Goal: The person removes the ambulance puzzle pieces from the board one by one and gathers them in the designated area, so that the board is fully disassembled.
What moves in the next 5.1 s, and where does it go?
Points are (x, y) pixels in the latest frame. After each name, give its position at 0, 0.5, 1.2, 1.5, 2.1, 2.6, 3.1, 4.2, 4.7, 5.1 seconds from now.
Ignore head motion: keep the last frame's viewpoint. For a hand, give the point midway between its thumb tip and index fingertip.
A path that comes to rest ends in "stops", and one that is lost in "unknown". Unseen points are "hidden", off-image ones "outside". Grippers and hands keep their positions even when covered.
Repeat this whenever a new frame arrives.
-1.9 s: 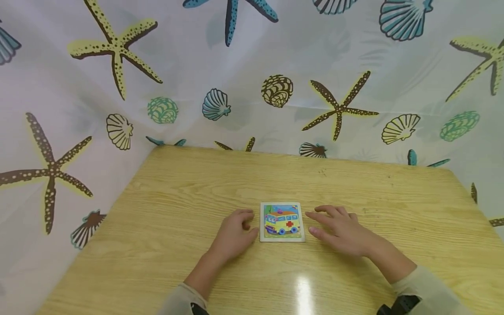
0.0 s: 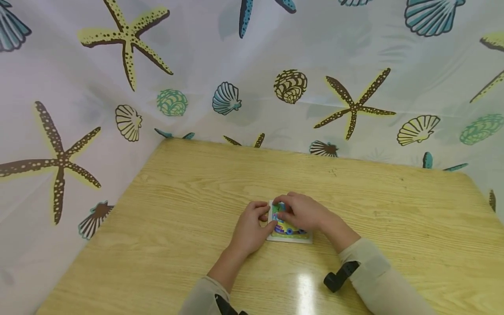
green and blue corner puzzle piece: (278, 208) (279, 208) (279, 206) (281, 207) (288, 206) (302, 205) (318, 207) (325, 211) stops
right hand: (260, 204) (261, 204) (261, 203) (263, 201) (271, 198) (283, 198) (299, 200) (305, 205) (293, 198) (276, 200)

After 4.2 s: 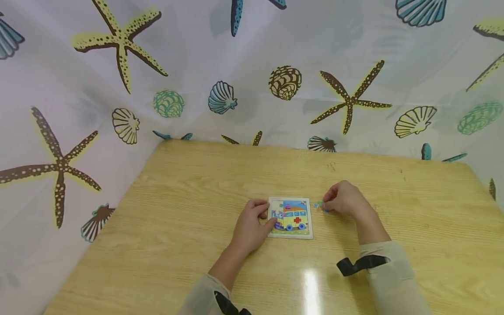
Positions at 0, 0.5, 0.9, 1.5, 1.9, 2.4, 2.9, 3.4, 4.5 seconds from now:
blue and orange edge puzzle piece: (289, 205) (289, 205) (289, 205) (288, 204) (289, 204) (291, 203) (289, 204) (290, 203) (320, 202)
right hand: (304, 201) (291, 194) (275, 197) (266, 202) (267, 203) (266, 202) (272, 198) (275, 196) (301, 198)

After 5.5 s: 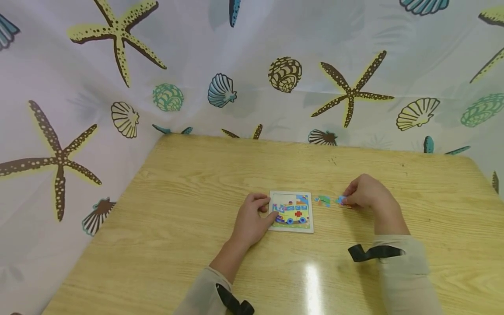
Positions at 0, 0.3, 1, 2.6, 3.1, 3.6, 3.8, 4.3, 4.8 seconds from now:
blue and orange corner puzzle piece: (302, 200) (302, 200) (302, 200) (301, 201) (301, 200) (304, 197) (304, 196) (308, 197) (319, 193)
right hand: (320, 196) (321, 196) (313, 183) (281, 200) (281, 201) (282, 196) (282, 195) (289, 193) (299, 189)

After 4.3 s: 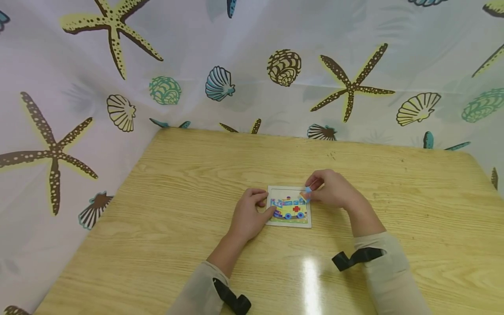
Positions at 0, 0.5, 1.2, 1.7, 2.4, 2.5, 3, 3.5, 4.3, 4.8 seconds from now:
blue and orange corner puzzle piece: (306, 192) (317, 189) (338, 189) (350, 192) (366, 195) (366, 196) (368, 203) stops
right hand: (288, 189) (298, 185) (314, 186) (325, 188) (339, 188) (340, 189) (343, 196) (338, 185) (303, 188) (289, 191)

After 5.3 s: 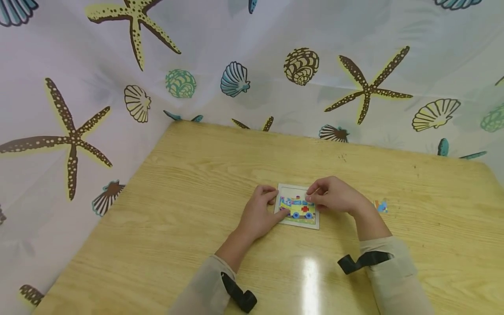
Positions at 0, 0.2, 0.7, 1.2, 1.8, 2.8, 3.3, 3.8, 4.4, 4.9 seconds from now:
ambulance windshield puzzle piece: (286, 202) (286, 202) (286, 202) (286, 202) (287, 202) (308, 201) (322, 200) (331, 205) (331, 209) (332, 210)
right hand: (289, 194) (284, 193) (274, 196) (275, 197) (276, 196) (293, 193) (305, 193) (313, 197) stops

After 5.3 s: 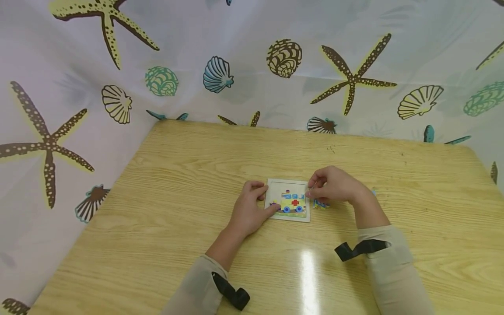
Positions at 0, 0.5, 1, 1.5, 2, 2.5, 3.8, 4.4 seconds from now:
yellow ambulance side puzzle piece: (287, 199) (287, 199) (287, 199) (289, 195) (294, 194) (299, 194) (332, 198) (345, 205)
right hand: (290, 189) (275, 191) (271, 194) (274, 190) (278, 187) (287, 188) (314, 193) (325, 198)

